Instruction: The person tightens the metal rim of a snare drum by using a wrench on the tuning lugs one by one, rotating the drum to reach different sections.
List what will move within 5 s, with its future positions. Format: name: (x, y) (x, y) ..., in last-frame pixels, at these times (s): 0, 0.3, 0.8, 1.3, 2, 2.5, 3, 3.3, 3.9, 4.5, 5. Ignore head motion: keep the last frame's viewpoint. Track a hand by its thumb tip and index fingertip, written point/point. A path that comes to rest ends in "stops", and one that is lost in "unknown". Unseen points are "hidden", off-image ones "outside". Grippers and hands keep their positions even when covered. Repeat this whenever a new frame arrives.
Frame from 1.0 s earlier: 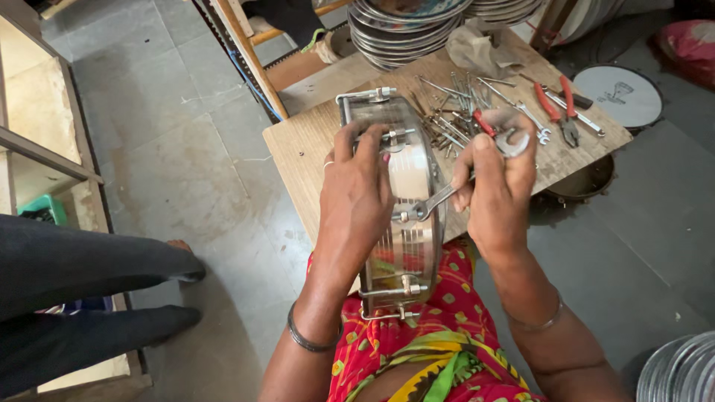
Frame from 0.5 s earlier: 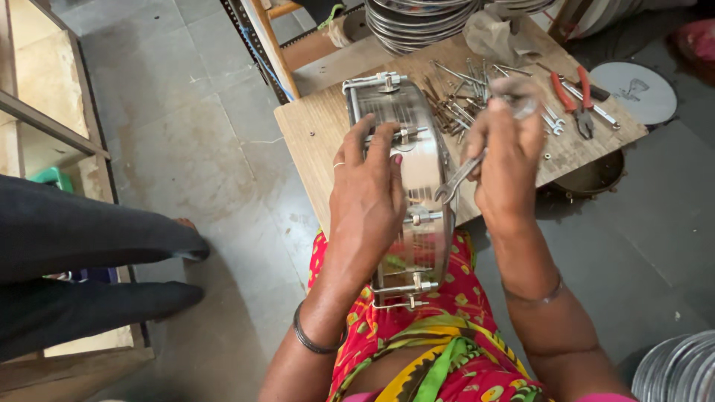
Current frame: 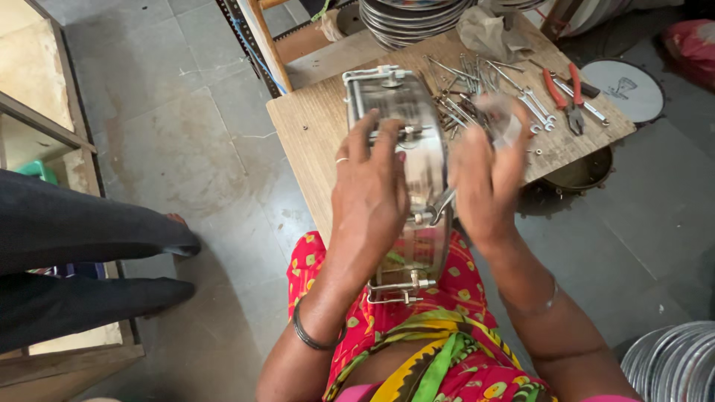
steel open-ended wrench: (469, 173) (469, 175) (471, 186) (466, 184) (480, 219) (472, 212) (515, 194) (485, 144) (449, 120) (470, 164) (470, 165)
left hand: (398, 160)/(396, 118) (408, 163)/(408, 123) (398, 167)/(399, 125) (398, 174)/(397, 133) (395, 177)/(393, 140) (400, 193)/(400, 156) (394, 202)/(396, 161) (392, 208)/(393, 165) (393, 222)/(398, 179) stops
right hand: (473, 131)/(483, 107) (469, 126)/(470, 112) (472, 152)/(487, 124) (469, 138)/(475, 117) (486, 192)/(504, 166) (466, 176)/(477, 149) (534, 152)/(548, 123) (501, 101)/(517, 74) (441, 66)/(434, 48) (480, 136)/(509, 107) (478, 138)/(507, 109)

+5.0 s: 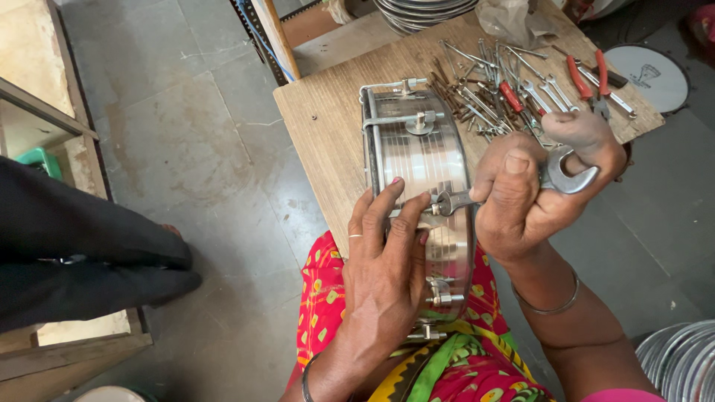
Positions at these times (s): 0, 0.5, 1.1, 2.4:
chrome snare drum: (422, 208) (428, 210) (424, 218) (421, 224)
steel open-ended wrench: (509, 186) (482, 132) (504, 195) hidden
left hand: (418, 237)/(426, 195) (421, 224)/(429, 183) (422, 237)/(428, 193) (402, 173)/(390, 145)
right hand: (520, 157)/(556, 125) (474, 78)/(487, 45) (497, 164)/(530, 137) (476, 205)/(466, 225)

